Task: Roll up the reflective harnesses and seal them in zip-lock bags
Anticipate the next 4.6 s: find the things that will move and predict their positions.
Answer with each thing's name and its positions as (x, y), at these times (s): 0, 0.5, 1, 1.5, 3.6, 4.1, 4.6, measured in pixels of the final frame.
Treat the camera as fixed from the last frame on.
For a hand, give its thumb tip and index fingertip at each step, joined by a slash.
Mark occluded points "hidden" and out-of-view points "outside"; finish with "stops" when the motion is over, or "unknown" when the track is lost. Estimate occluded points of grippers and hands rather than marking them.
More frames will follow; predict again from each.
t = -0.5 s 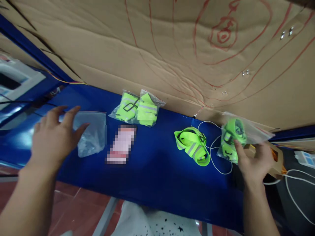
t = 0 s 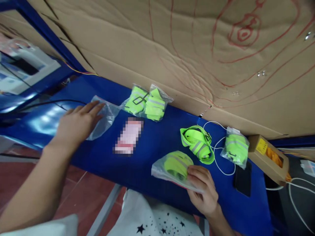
neon reflective harness: (177, 166) (180, 159) (181, 167) (186, 170) hidden (170, 135) (192, 119)
clear zip-lock bag: (175, 170) (178, 162) (179, 172) (183, 179) hidden hidden hidden
left hand: (103, 117)/(103, 105) (169, 179)/(166, 185) (183, 201)/(177, 206) (183, 194)/(179, 200) (157, 157)/(158, 164) (186, 179)/(173, 148) (188, 133)/(189, 117)
right hand: (191, 184)/(187, 182) (177, 176)/(178, 181) (176, 206)/(180, 193) (182, 188)/(181, 192) unknown

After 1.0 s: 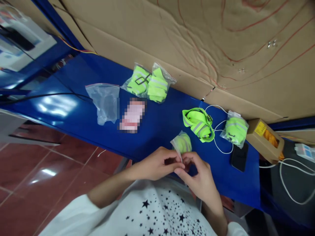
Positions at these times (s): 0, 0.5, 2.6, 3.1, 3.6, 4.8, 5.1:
neon reflective harness: (182, 144) (187, 148) hidden (173, 112) (194, 100) (192, 103) (192, 103)
clear zip-lock bag: (181, 147) (184, 154) hidden hidden hidden (174, 133) (174, 133)
neon reflective harness: (236, 130) (236, 130) (236, 130) hidden hidden (204, 158) (196, 148)
clear zip-lock bag: (235, 128) (235, 128) (235, 128) hidden hidden (203, 155) (193, 145)
left hand: (184, 165)/(179, 170) (184, 161)/(180, 166) (160, 132)/(162, 139) (187, 150)/(176, 124) (190, 114)/(192, 99) (194, 138)/(194, 140) (178, 137)/(176, 139)
right hand: (178, 170)/(182, 161) (183, 157)/(182, 161) unknown

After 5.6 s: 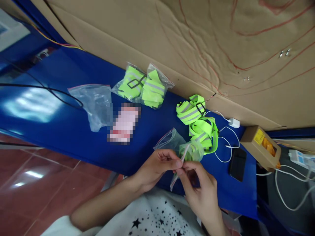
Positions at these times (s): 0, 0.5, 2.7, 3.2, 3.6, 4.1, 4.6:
clear zip-lock bag: (94, 106) (94, 106) (94, 106) (94, 106) (94, 106) (76, 98) (176, 146)
clear zip-lock bag: (170, 141) (170, 141) (161, 139) (152, 133) (154, 141) (162, 147) (175, 149)
neon reflective harness: (192, 152) (190, 150) hidden (232, 129) stops
clear zip-lock bag: (188, 157) (188, 155) hidden hidden (169, 162) (180, 160) (183, 161)
left hand: (185, 163)/(179, 166) (184, 163)/(182, 159) (168, 156)/(173, 147) (142, 136)/(148, 129) (129, 128)/(156, 125) (94, 118)/(86, 109) (175, 161)/(175, 151)
right hand: (179, 170)/(180, 168) (185, 168)/(183, 167) unknown

